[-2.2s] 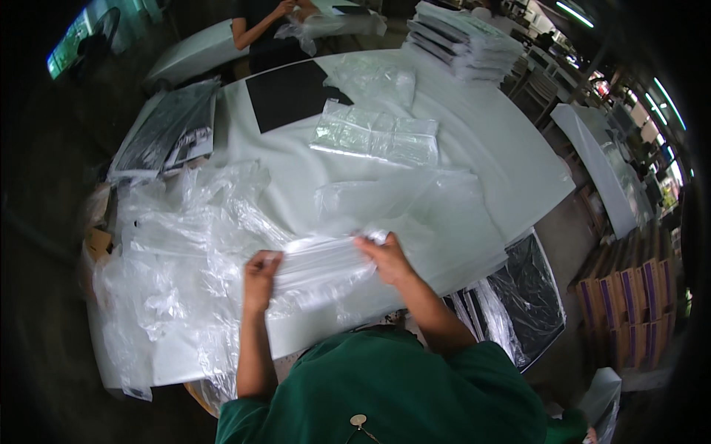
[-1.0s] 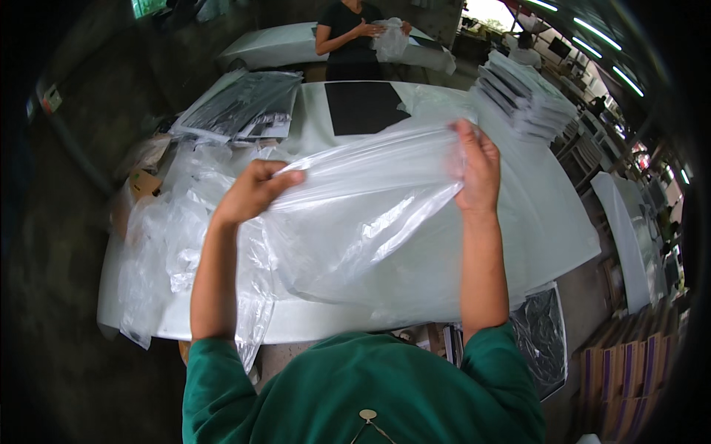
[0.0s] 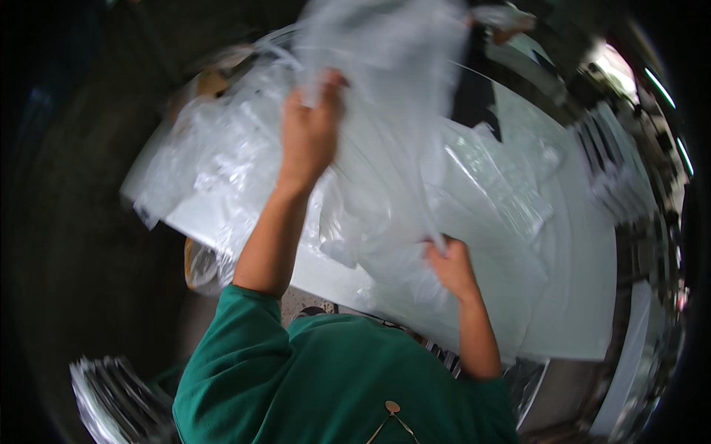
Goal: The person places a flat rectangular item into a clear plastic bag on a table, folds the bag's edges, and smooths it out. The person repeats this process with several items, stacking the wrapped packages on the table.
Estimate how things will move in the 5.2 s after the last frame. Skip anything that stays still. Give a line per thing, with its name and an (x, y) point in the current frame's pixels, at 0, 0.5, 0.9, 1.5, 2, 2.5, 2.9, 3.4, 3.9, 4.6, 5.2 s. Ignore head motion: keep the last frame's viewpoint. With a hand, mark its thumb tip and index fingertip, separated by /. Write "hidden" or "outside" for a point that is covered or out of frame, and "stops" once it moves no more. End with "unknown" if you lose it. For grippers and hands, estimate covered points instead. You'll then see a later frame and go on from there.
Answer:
clear plastic bag: (383, 144) (265, 155) (168, 141) hidden hidden hidden hidden hidden hidden hidden hidden
clear plastic bag: hidden (319, 197) (321, 189) (351, 245) (533, 251) (512, 279) (474, 283) (482, 284) (470, 275) (444, 263) (444, 263)
left hand: (351, 90)/(361, 107) (242, 162)/(239, 143) (274, 153)/(275, 125) (351, 239)/(374, 210) (519, 214)/(504, 200) (459, 201)/(448, 211) (411, 217)/(393, 220) (458, 274)/(464, 245) (444, 265)/(440, 237) (294, 242)/(298, 226) (333, 239)/(338, 207)
right hand: (433, 244)/(429, 235) (412, 240)/(406, 217) (322, 191)/(329, 183) (426, 253)/(425, 244) (585, 245)/(579, 237) (569, 302)/(566, 298) (526, 266)/(532, 265) (456, 288)/(481, 262) (446, 293)/(468, 268) (477, 259)/(489, 240) (356, 226)/(349, 213)

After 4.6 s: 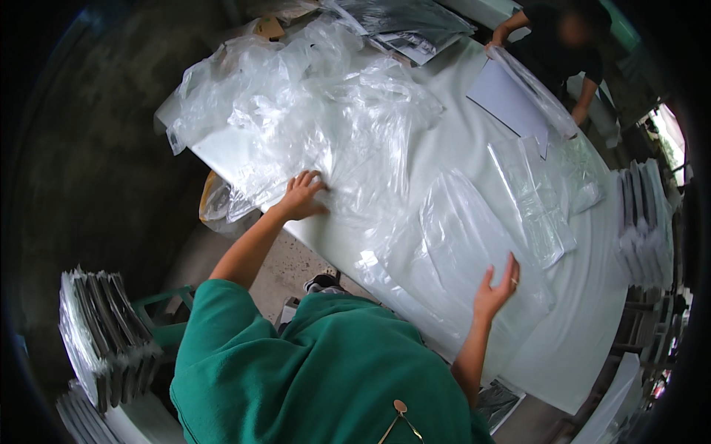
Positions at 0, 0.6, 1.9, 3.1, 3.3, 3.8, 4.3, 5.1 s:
clear plastic bag: (339, 178) (342, 171) (335, 202) (369, 190) (353, 171) (330, 174) (248, 63) (244, 49)
left hand: (316, 195)/(324, 180) (354, 199)/(368, 170) (336, 150)/(349, 149) (354, 114)/(369, 115) (339, 87)/(346, 93) (325, 178)/(332, 133) (247, 44)/(225, 46) (367, 100)/(375, 78)
right hand: (491, 267)/(509, 253) (381, 193)/(378, 179) (342, 213)/(353, 203) (438, 145)/(434, 141) (401, 195)/(403, 189) (375, 172)/(369, 172) (378, 221)/(377, 216) (403, 260)/(409, 253)

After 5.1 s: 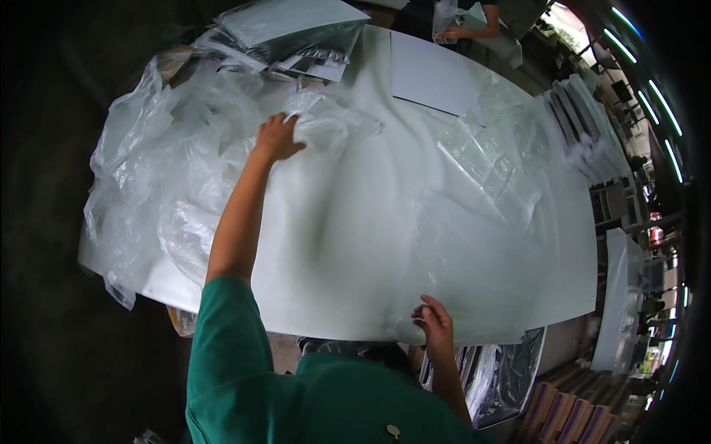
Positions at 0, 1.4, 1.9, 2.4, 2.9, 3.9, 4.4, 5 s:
clear plastic bag: (267, 128) (459, 272) (512, 288) (541, 286) (564, 258) (503, 328) (492, 307) (485, 304)
left hand: (296, 151)/(294, 121) (353, 226)/(343, 219) (497, 264)/(508, 219) (587, 269)/(621, 231) (624, 197)/(603, 188) (511, 295)/(507, 288) (440, 319)/(429, 324) (414, 339)/(411, 345)
right hand: (425, 309)/(423, 297) (546, 257)/(534, 258) (541, 285)/(535, 277) (580, 274)/(580, 259) (558, 277)/(555, 260) (515, 265)/(499, 242) (518, 213)/(510, 215) (502, 196)/(494, 192)

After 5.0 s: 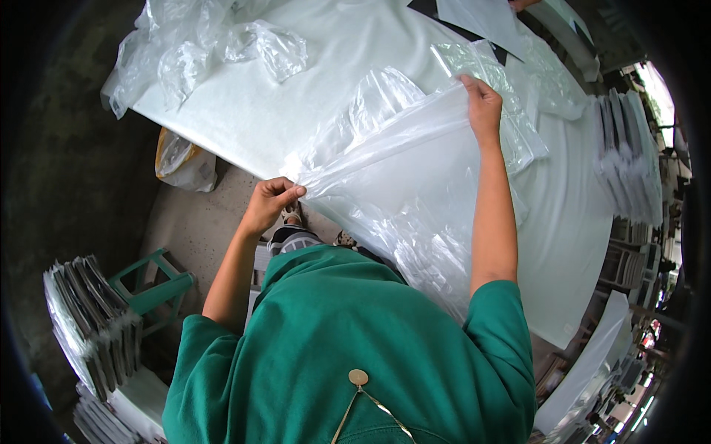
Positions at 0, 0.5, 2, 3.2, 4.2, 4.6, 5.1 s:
clear plastic bag: (405, 194) (397, 190) (373, 182) (427, 191) (393, 197) (387, 197) (392, 177)
left hand: (302, 189)/(299, 198) (292, 213)/(287, 225) (276, 170)/(258, 165) (294, 197)/(293, 183) (283, 193)/(276, 187) (272, 196)/(275, 200) (297, 187)/(285, 170)
right hand: (463, 78)/(459, 78) (401, 72)/(401, 70) (395, 97)/(406, 80) (494, 122)/(490, 120) (441, 84)/(440, 84) (437, 94)/(439, 95) (423, 83)/(425, 82)

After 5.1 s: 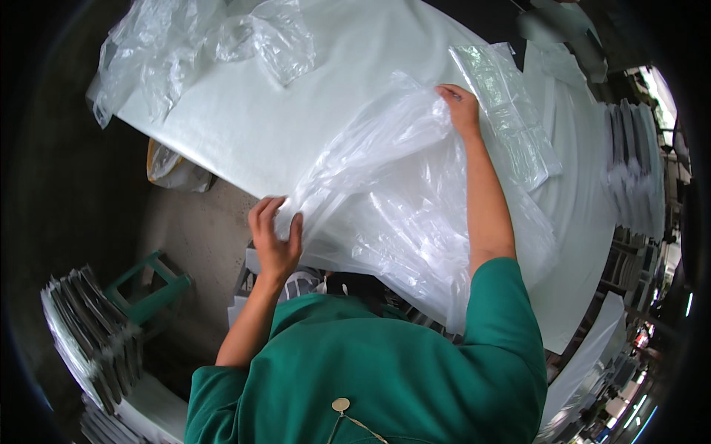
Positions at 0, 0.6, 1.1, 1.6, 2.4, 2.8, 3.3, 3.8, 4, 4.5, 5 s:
clear plastic bag: (405, 200) (400, 188) (420, 199) (433, 212) (420, 194) stops
clear plastic bag: hidden hidden hidden hidden hidden (412, 20) (412, 20) (399, 44) (379, 33) (366, 12) outside
left hand: (301, 215)/(287, 197) (320, 203)/(305, 203) (340, 179)/(318, 174) (366, 159)/(341, 154) (367, 211)/(360, 170) (259, 34)/(234, 10) (245, 33)/(237, 17) (369, 68)/(378, 68) (347, 34)/(359, 31) (367, 43)/(370, 21) outside
right hand: (439, 89)/(440, 87) (426, 83)/(429, 79) (397, 190)/(414, 159) (415, 230)/(442, 201) (506, 251)/(524, 246) (462, 219)/(491, 201) (356, 207)/(387, 179) (343, 209)/(384, 197) unknown

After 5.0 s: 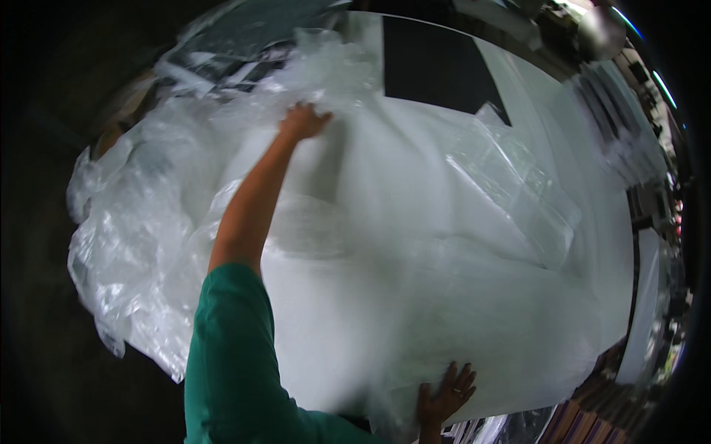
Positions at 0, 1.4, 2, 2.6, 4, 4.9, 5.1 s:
clear plastic bag: (294, 100) (272, 182) (296, 258) (259, 255) (432, 300) (436, 301) (423, 297)
left hand: (342, 121)/(321, 106) (210, 296)/(193, 276) (177, 317)/(176, 318) (84, 239)/(84, 231) (397, 398)/(397, 397) (388, 413)/(400, 414) (353, 420)/(362, 418)
right hand: (425, 382)/(457, 367) (445, 372)/(466, 354) (448, 367)/(478, 350) (526, 386)/(518, 364) (553, 304)/(548, 302) (477, 365)/(479, 352) (513, 298)/(523, 279)

